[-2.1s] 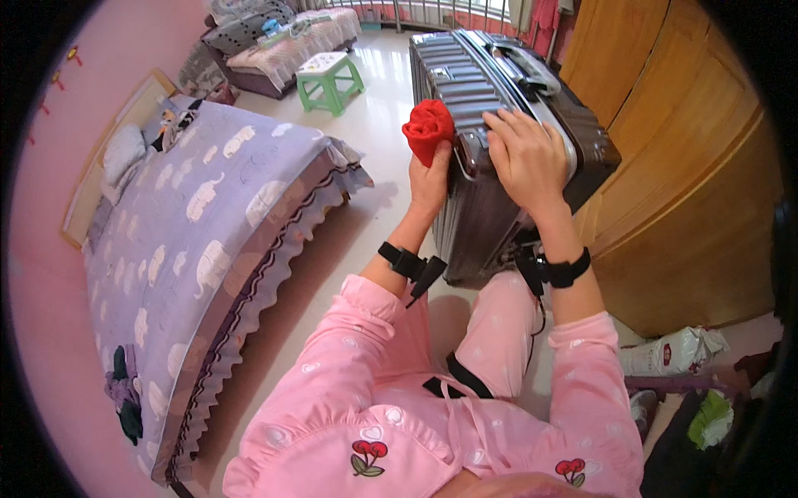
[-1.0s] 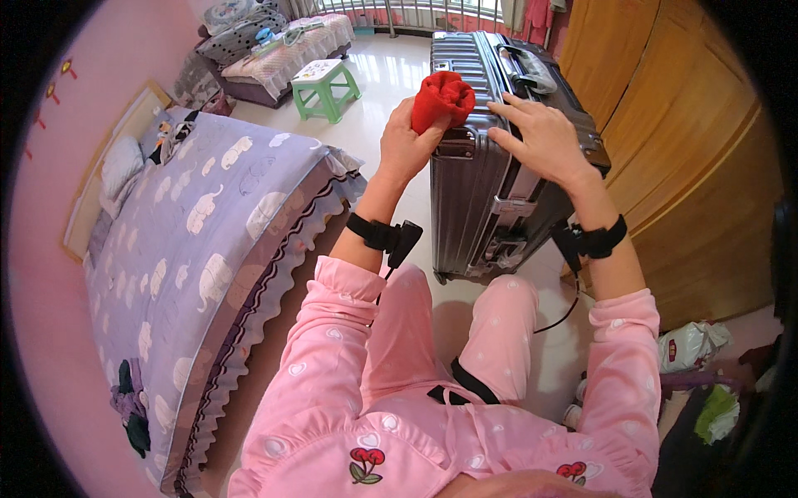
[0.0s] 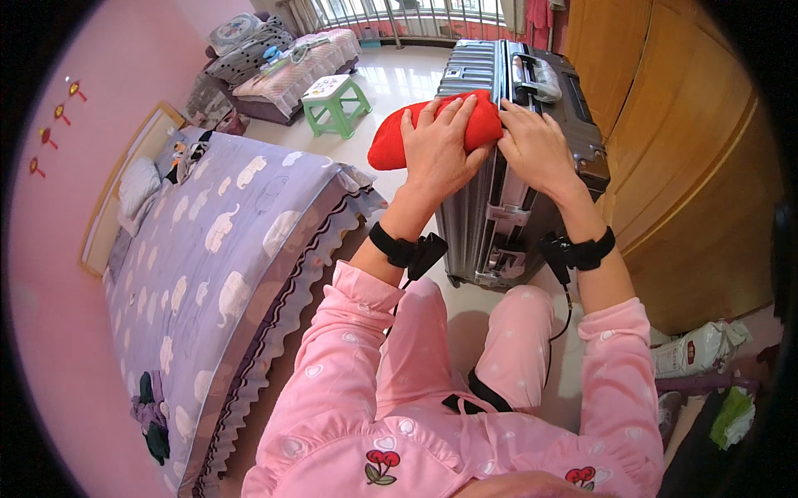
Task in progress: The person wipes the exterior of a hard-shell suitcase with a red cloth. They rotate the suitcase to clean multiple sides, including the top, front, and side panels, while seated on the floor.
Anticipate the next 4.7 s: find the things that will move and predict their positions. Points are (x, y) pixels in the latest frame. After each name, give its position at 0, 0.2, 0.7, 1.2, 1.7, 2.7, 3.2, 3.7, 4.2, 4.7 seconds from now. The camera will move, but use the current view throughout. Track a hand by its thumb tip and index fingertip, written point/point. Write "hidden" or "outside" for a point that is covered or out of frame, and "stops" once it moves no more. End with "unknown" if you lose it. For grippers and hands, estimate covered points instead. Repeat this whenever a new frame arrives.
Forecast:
red cloth: (434, 128) (433, 131) (432, 136) (448, 188) (449, 126) (438, 127) (433, 150) (447, 99) (454, 122) (444, 126)
dark gray hard-shell suitcase: (511, 162) (510, 163) (507, 163) (506, 167) (507, 164) (496, 159) stops
left hand: (482, 144)/(471, 101) (475, 151)/(468, 107) (471, 154)/(457, 115) (464, 202)/(457, 172) (481, 143)/(464, 100) (480, 143)/(464, 111) (462, 168)/(445, 135) (469, 114)/(451, 71) (503, 131)/(477, 105) (483, 136)/(462, 105)
right hand: (502, 133)/(501, 109) (496, 131)/(495, 110) (486, 133)/(486, 111) (480, 131)/(484, 112) (474, 151)/(477, 123) (484, 173)/(497, 109) (485, 168)/(493, 112) (475, 162)/(496, 102) (495, 155)/(510, 108) (484, 159)/(494, 111)

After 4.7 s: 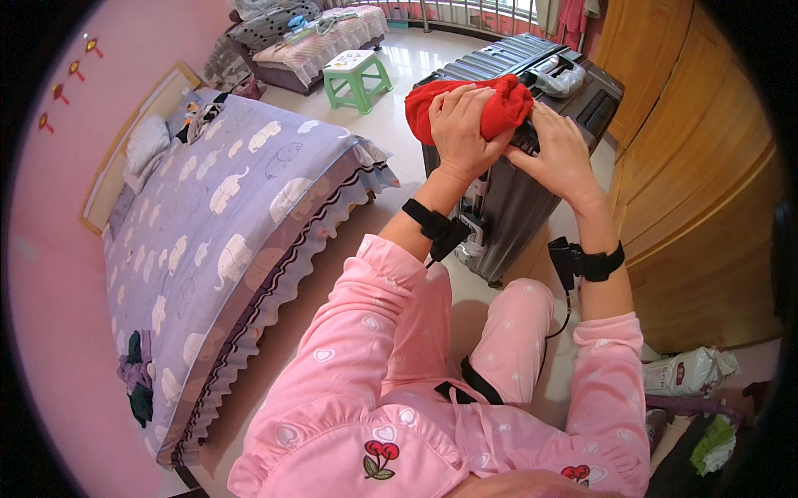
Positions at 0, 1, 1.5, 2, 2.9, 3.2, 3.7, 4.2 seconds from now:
red cloth: (474, 108) (455, 161) (450, 104) (452, 97) (449, 104) (454, 76) (448, 105) (400, 57)
left hand: (512, 125)/(495, 91) (463, 180)/(447, 152) (496, 105)/(480, 77) (488, 106)/(472, 77) (490, 122)/(484, 87) (468, 92)/(458, 67) (472, 120)/(458, 88) (420, 59)/(415, 48)
right hand: (509, 148)/(525, 102) (495, 139)/(509, 97) (484, 150)/(500, 111) (518, 117)/(515, 99) (511, 116)/(509, 101) (502, 122)/(499, 105) (490, 120)/(488, 104) (491, 122)/(483, 105)

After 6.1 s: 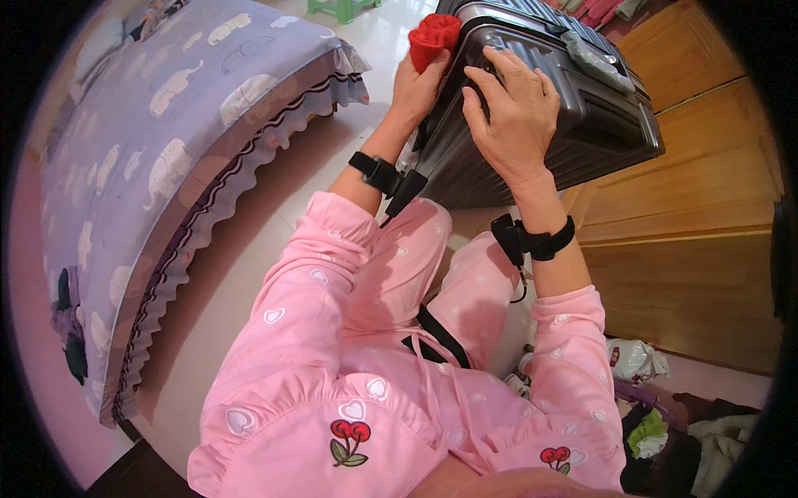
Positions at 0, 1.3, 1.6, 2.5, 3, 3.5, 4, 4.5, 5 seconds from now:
red cloth: (433, 41) (425, 102) (519, 42) (567, 75) (624, 112) (624, 120) (618, 117) (566, 65) (639, 128)
dark gray hard-shell suitcase: (530, 110) (550, 108) (577, 127) (548, 106) (553, 122) (553, 123) (548, 125) (545, 122) (545, 119)
left hand: (443, 55)/(440, 42) (437, 119)/(430, 88) (506, 53)/(515, 17) (527, 78)/(529, 70) (502, 62)/(515, 60) (483, 47)/(494, 43) (545, 66)/(548, 55) (521, 48)/(554, 24) (532, 54)/(541, 46)
right hand: (465, 89)/(469, 70) (498, 89)/(492, 76) (513, 101)/(587, 45) (556, 95)/(564, 58) (621, 130)/(625, 104) (626, 138)/(626, 112) (622, 139)/(623, 110) (573, 82)/(564, 54) (639, 143)/(640, 123)

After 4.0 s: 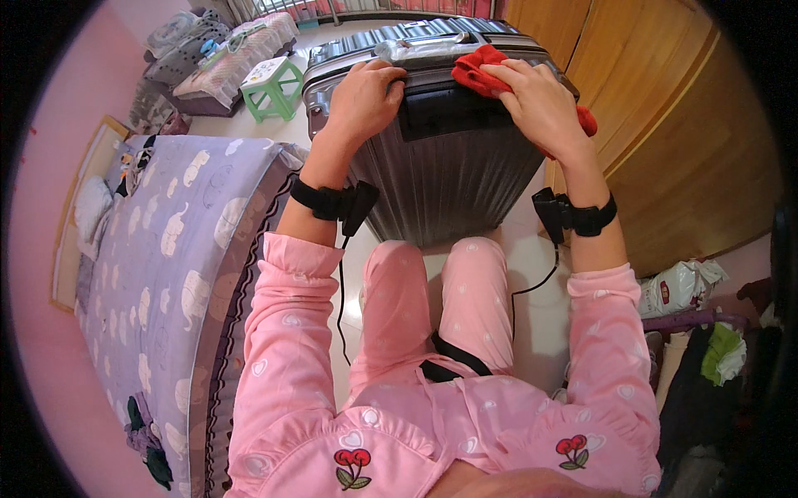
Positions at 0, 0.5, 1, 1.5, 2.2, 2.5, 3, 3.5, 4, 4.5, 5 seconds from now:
red cloth: (489, 75) (416, 69) (523, 68) (456, 98) (448, 140) (498, 103) (399, 79) (363, 51) (228, 85) (341, 74) (325, 49)
dark gray hard-shell suitcase: (439, 127) (437, 126) (435, 124) (432, 127) (415, 117) (430, 132) (422, 121) (391, 121) (391, 121) (401, 100) (406, 101)
left hand: (401, 83)/(402, 71) (380, 82)/(391, 42) (389, 81)/(397, 66) (404, 93)/(397, 81) (411, 100)/(400, 85) (407, 96)/(402, 81) (411, 105)/(400, 92) (396, 99)/(384, 80) (240, 75)/(213, 65) (337, 84)/(332, 54) (318, 56)/(322, 33)
right hand: (506, 90)/(490, 65) (431, 78)/(410, 62) (531, 80)/(522, 62) (471, 131)/(450, 97) (448, 162)/(439, 135) (483, 128)/(502, 97) (412, 91)/(393, 65) (350, 43)/(340, 21) (331, 78)/(335, 57) (345, 107)/(343, 86) (369, 123)/(353, 94)

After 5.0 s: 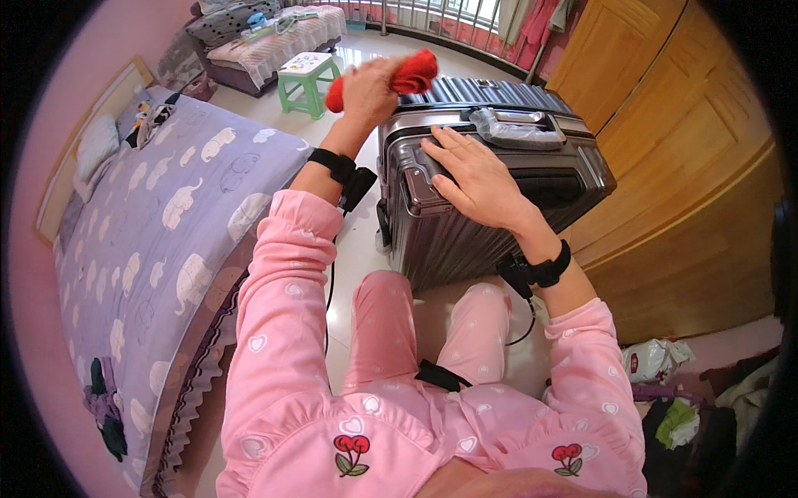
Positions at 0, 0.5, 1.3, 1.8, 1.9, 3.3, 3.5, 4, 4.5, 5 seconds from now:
red cloth: (404, 77) (414, 107) (424, 89) (433, 161) (443, 124) (428, 200) (449, 134) (443, 164) (483, 187) (459, 125)
left hand: (394, 82)/(406, 60) (411, 114)/(416, 94) (417, 100)/(419, 74) (438, 165)/(434, 145) (451, 136)/(447, 109) (434, 189)/(433, 184) (460, 155)/(458, 136) (457, 191)/(443, 164) (484, 204)/(483, 166) (456, 135)/(462, 108)
right hand: (438, 177)/(429, 142) (467, 173)/(458, 158) (457, 153)/(462, 119) (459, 156)/(477, 121) (458, 159)/(476, 122) (465, 177)/(477, 145) (480, 166)/(474, 145) (496, 154)/(486, 142) (479, 163)/(480, 142) (478, 156)/(483, 147)

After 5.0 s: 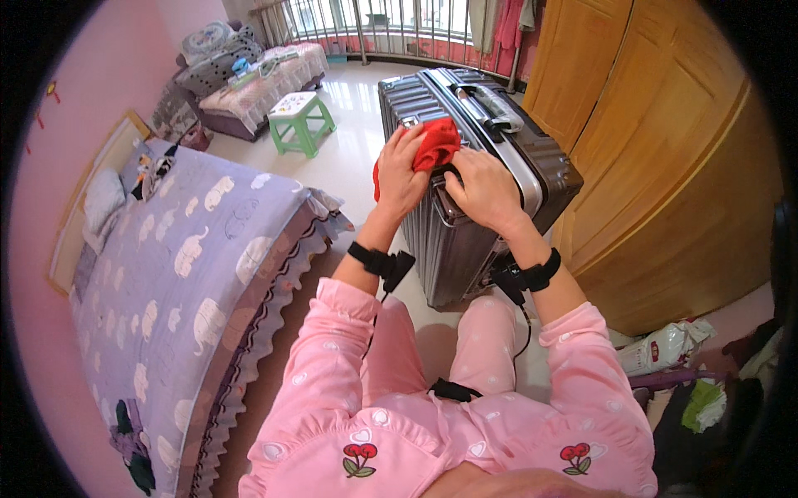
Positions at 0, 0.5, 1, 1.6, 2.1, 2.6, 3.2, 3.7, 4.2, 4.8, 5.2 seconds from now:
red cloth: (429, 147) (427, 133) (437, 149) (435, 138) (424, 122) (420, 148) (380, 107) (408, 147) (441, 202) (422, 222) (424, 197)
dark gray hard-shell suitcase: (469, 182) (476, 184) (476, 184) (477, 182) (475, 185) (463, 189) (455, 196) (451, 192) (450, 195) (455, 204) (449, 208)
left hand: (429, 157)/(429, 130) (420, 140)/(422, 116) (445, 164)/(443, 135) (441, 143)/(436, 135) (426, 131)/(428, 104) (439, 167)/(445, 140) (384, 116)/(381, 101) (430, 160)/(436, 132) (445, 222)/(462, 192) (435, 241)/(415, 219) (438, 226)/(416, 202)
right hand: (449, 173)/(454, 164) (445, 183)/(445, 167) (443, 184)/(447, 166) (440, 184)/(445, 170) (442, 186)/(444, 166) (456, 191)/(454, 180) (471, 195)/(462, 182) (447, 211)/(449, 173) (486, 171)/(479, 159) (480, 160)/(468, 159) (443, 191)/(441, 182)

